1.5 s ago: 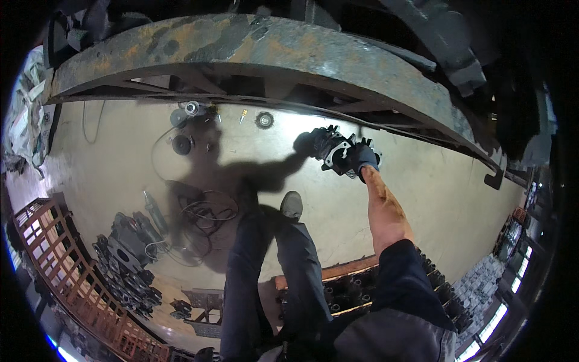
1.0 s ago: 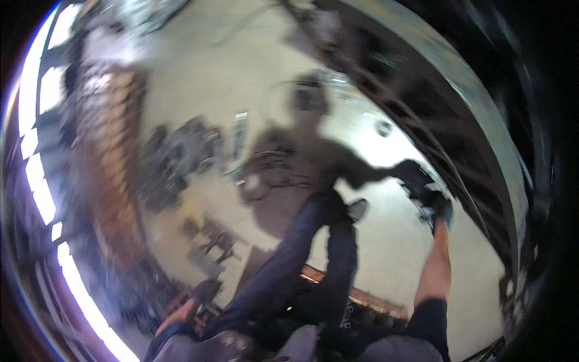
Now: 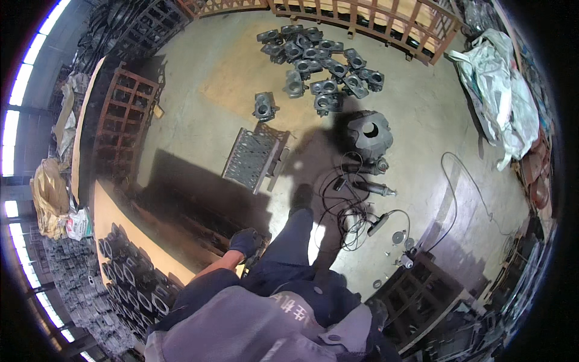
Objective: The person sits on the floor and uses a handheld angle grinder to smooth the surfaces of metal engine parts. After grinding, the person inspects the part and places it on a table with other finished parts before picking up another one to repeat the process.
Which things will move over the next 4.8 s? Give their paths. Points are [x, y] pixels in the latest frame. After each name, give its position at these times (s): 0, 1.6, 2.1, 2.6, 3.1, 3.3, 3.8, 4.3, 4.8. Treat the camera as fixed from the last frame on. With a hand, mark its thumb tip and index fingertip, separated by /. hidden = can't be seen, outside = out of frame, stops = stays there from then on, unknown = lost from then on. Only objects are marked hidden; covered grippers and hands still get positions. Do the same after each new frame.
dark cast metal housing with flanges: [264, 107] [264, 107] [264, 108] [272, 114] [330, 111] [353, 126] [368, 129] [376, 129] [373, 125]
left hand: [260, 238]/[256, 236] [262, 121]/[260, 112] [269, 121]/[272, 115] [274, 108]/[270, 110] [332, 103]/[330, 102] [355, 116]/[355, 113] [379, 122]/[381, 122] [383, 120]/[382, 120] [364, 149]/[370, 148]
right hand: [374, 298]/[373, 297] [376, 180]/[377, 179] [389, 180]/[392, 179] [322, 230]/[323, 232] [349, 185]/[352, 186] [351, 146]/[356, 148] [373, 138]/[367, 142] [373, 156]/[371, 157] [370, 168]/[366, 175]

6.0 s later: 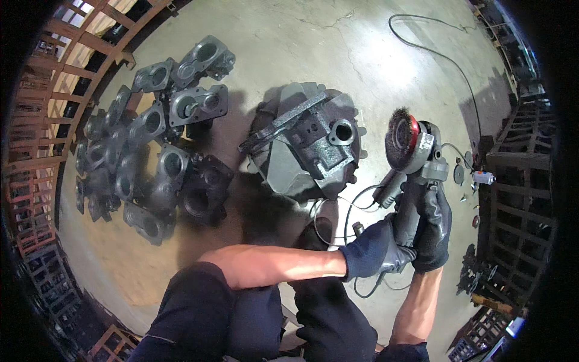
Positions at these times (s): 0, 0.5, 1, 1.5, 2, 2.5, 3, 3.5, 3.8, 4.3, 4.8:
angle grinder with red wire brush: [416, 176] [419, 175] [414, 177] [397, 176] [380, 169] [379, 167] [380, 163] [384, 163] [382, 154] [378, 160] [379, 158]
left hand: [406, 248]/[403, 233] [407, 257]/[416, 229] [410, 261]/[415, 240] [417, 253]/[421, 239] [413, 248]/[420, 218] [413, 235]/[421, 215] [414, 237]/[421, 208] [414, 242]/[420, 212] [416, 234]/[420, 216] [415, 234]/[421, 206] [410, 237]/[417, 209]
right hand: [432, 192]/[416, 178] [430, 192]/[414, 186] [423, 194]/[411, 183] [395, 210]/[407, 178] [391, 204]/[397, 166] [388, 200]/[397, 172] [390, 195]/[396, 159] [391, 195]/[400, 172] [389, 187]/[398, 156] [389, 196]/[396, 165] [383, 191]/[394, 168]

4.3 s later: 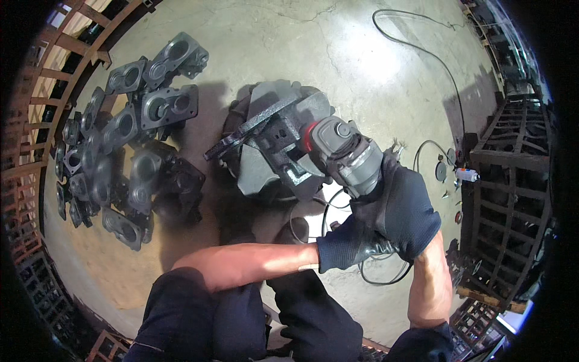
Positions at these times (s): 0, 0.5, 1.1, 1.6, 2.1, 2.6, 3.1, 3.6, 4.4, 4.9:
angle grinder with red wire brush: [354, 165] [355, 163] [355, 184] [354, 176] [364, 178] [377, 176] [377, 190] [379, 170] [379, 190] [360, 187]
left hand: [393, 241]/[399, 212] [387, 243]/[396, 214] [391, 250]/[396, 222] [390, 247]/[397, 220] [388, 253]/[395, 228] [388, 260]/[396, 244] [379, 256]/[381, 250] [387, 250]/[396, 234] [363, 247]/[366, 236] [336, 236]/[332, 221]
right hand: [364, 204]/[372, 171] [358, 200]/[371, 175] [360, 220]/[376, 193] [364, 213]/[374, 182] [369, 217]/[378, 189] [369, 210]/[386, 185] [362, 226]/[379, 199] [376, 201]/[387, 179] [372, 206]/[374, 194] [353, 194]/[349, 188]

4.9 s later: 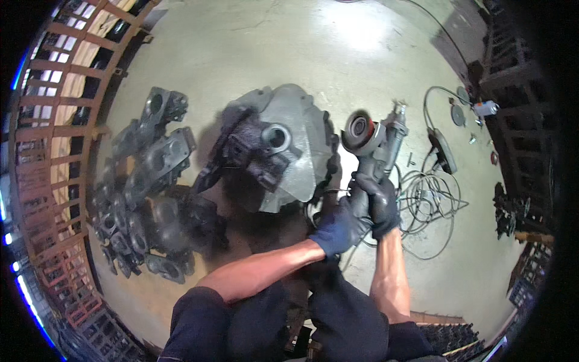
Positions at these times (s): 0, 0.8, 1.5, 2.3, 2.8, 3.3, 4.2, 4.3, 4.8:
dark cast metal housing with flanges: [249, 152] [249, 152] [263, 144] [269, 147] [263, 150] [260, 154] [266, 145] [262, 146] [265, 186]
angle grinder with red wire brush: [367, 167] [356, 159] stops
small metal cylindrical plug: hidden hidden [369, 213] [335, 159] [261, 141] [257, 146] [375, 205] [366, 213] [368, 201]
left hand: [363, 223]/[355, 209] [287, 149]/[272, 103] [242, 140]/[249, 114] [253, 114]/[255, 113] [253, 105]/[254, 119] [252, 105]/[260, 110] [248, 131]/[261, 106] [247, 137]/[257, 114] [286, 201]/[266, 189]
right hand: [362, 176]/[359, 171] [348, 154]/[349, 159] [362, 215]/[367, 207] [365, 154]/[376, 130] [296, 138]/[291, 109] [288, 146]/[279, 122] [382, 194]/[383, 195] [375, 203]/[374, 204] [368, 244]/[370, 240]

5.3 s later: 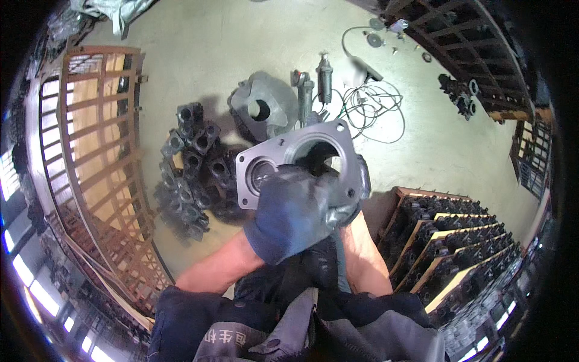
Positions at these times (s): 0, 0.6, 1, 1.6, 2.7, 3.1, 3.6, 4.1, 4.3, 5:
dark cast metal housing with flanges: [299, 167] [411, 211] [422, 221] [424, 285] [422, 316] [430, 299] [439, 299] [439, 316] [436, 315] [450, 321]
left hand: [334, 208]/[328, 185] [436, 327]/[462, 271] [444, 318]/[464, 273] [434, 261]/[441, 240] [418, 311]/[424, 299] [448, 251]/[446, 257] [464, 261]/[460, 268] [455, 294]/[448, 299] [456, 295]/[447, 298] [464, 316]/[458, 313]
right hand: [313, 164]/[306, 145] [400, 226]/[401, 201] [408, 232]/[414, 208] [436, 309]/[439, 287] [431, 336]/[433, 322] [434, 328]/[445, 309] [425, 320]/[437, 318] [431, 337]/[433, 323] [427, 332]/[428, 322] [436, 329]/[437, 326]

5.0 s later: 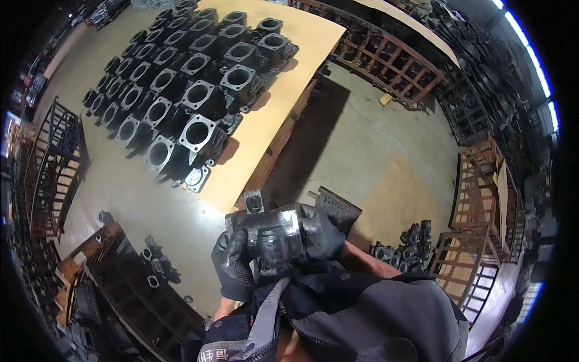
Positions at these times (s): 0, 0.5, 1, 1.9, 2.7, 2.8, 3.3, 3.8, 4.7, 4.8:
dark cast metal housing with flanges: [267, 235] [326, 187] [376, 102] [368, 20] [323, 4] [317, 2] outside [225, 2] [205, 20] [204, 20]
left hand: [239, 233]/[246, 228] [310, 176]/[307, 180] [371, 91]/[369, 94] [357, 9]/[356, 12] [325, 11]/[323, 13] [319, 10]/[317, 13] [274, 33]/[265, 37] stops
right hand: [290, 230]/[282, 215] [315, 181]/[311, 169] [373, 107]/[369, 107] [372, 30]/[367, 35] outside/[326, 0] outside outside outside [202, 15]/[202, 17] [201, 15]/[200, 17]

